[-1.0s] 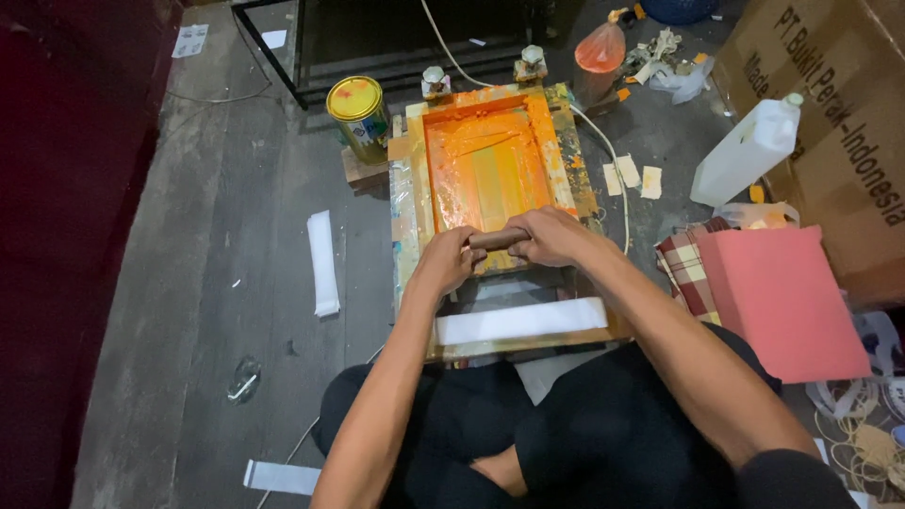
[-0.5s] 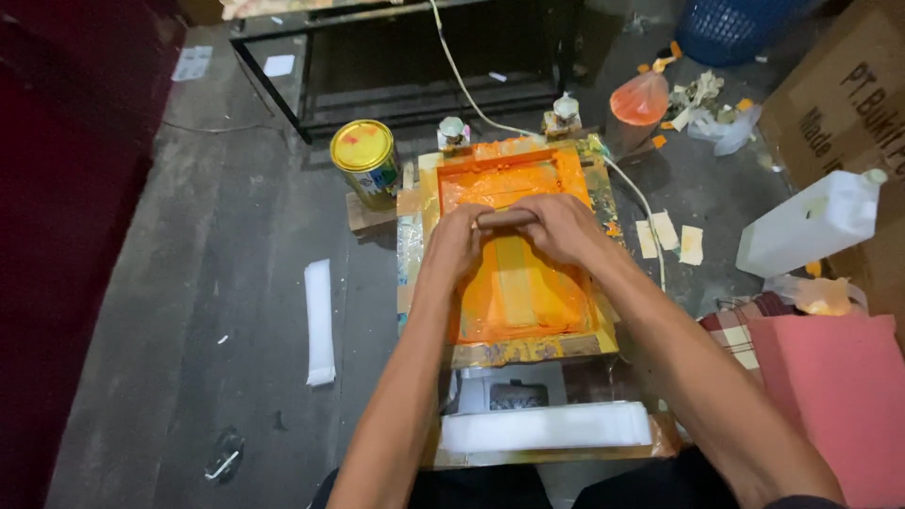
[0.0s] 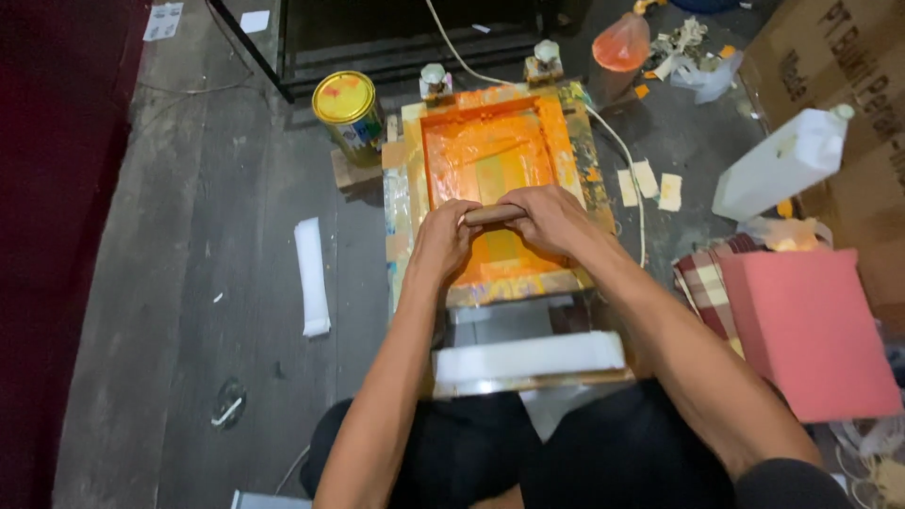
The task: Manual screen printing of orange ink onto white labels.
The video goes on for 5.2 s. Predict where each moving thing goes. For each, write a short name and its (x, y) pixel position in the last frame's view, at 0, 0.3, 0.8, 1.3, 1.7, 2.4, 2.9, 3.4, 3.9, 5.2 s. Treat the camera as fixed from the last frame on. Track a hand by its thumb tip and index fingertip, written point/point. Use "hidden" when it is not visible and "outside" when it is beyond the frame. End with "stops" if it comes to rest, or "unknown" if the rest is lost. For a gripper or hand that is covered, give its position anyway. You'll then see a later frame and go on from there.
wooden squeegee: (492, 216) (500, 275) (502, 251) (492, 169) (495, 229) (506, 271) (495, 153) (494, 213) (501, 266) (573, 231)
left hand: (464, 229)/(483, 211) (469, 287)/(487, 272) (470, 271)/(490, 258) (464, 179)/(482, 162) (463, 242)/(484, 225) (474, 283)/(491, 267) (466, 162)/(480, 157) (468, 229)/(481, 215) (471, 280)/(485, 266) (438, 255)/(419, 235)
right hand: (522, 220)/(505, 218) (530, 284)/(515, 286) (524, 261)/(523, 265) (514, 173)/(502, 170) (523, 239)/(507, 238) (528, 283)/(523, 285) (520, 163)/(514, 166) (517, 220)/(514, 224) (525, 278)/(522, 282) (575, 240)/(593, 225)

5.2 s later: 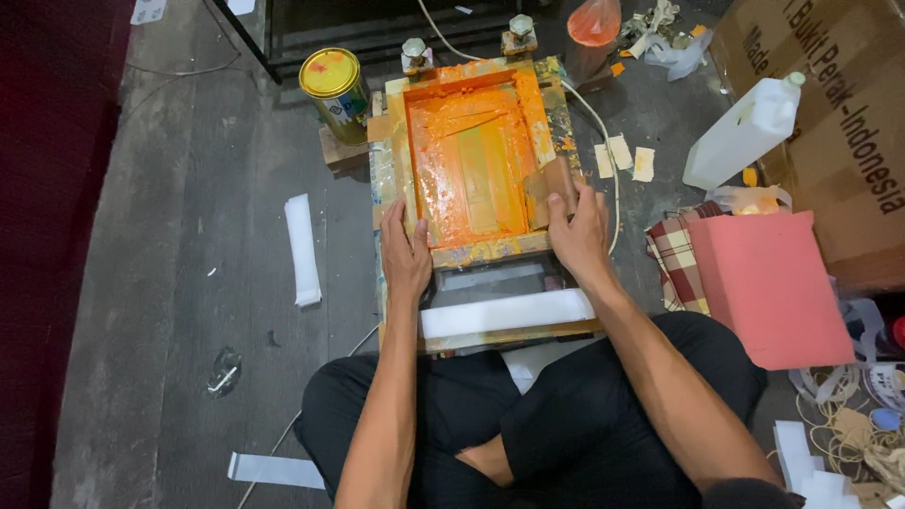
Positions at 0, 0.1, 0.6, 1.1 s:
wooden squeegee: (550, 191) (548, 193) (536, 187) (516, 195)
left hand: (423, 218)/(405, 201) (425, 218)/(405, 202) (417, 219)/(396, 200) (373, 304)/(378, 312)
right hand: (551, 198)/(568, 186) (555, 198)/(576, 180) (519, 206)/(528, 181) (426, 329)/(424, 320)

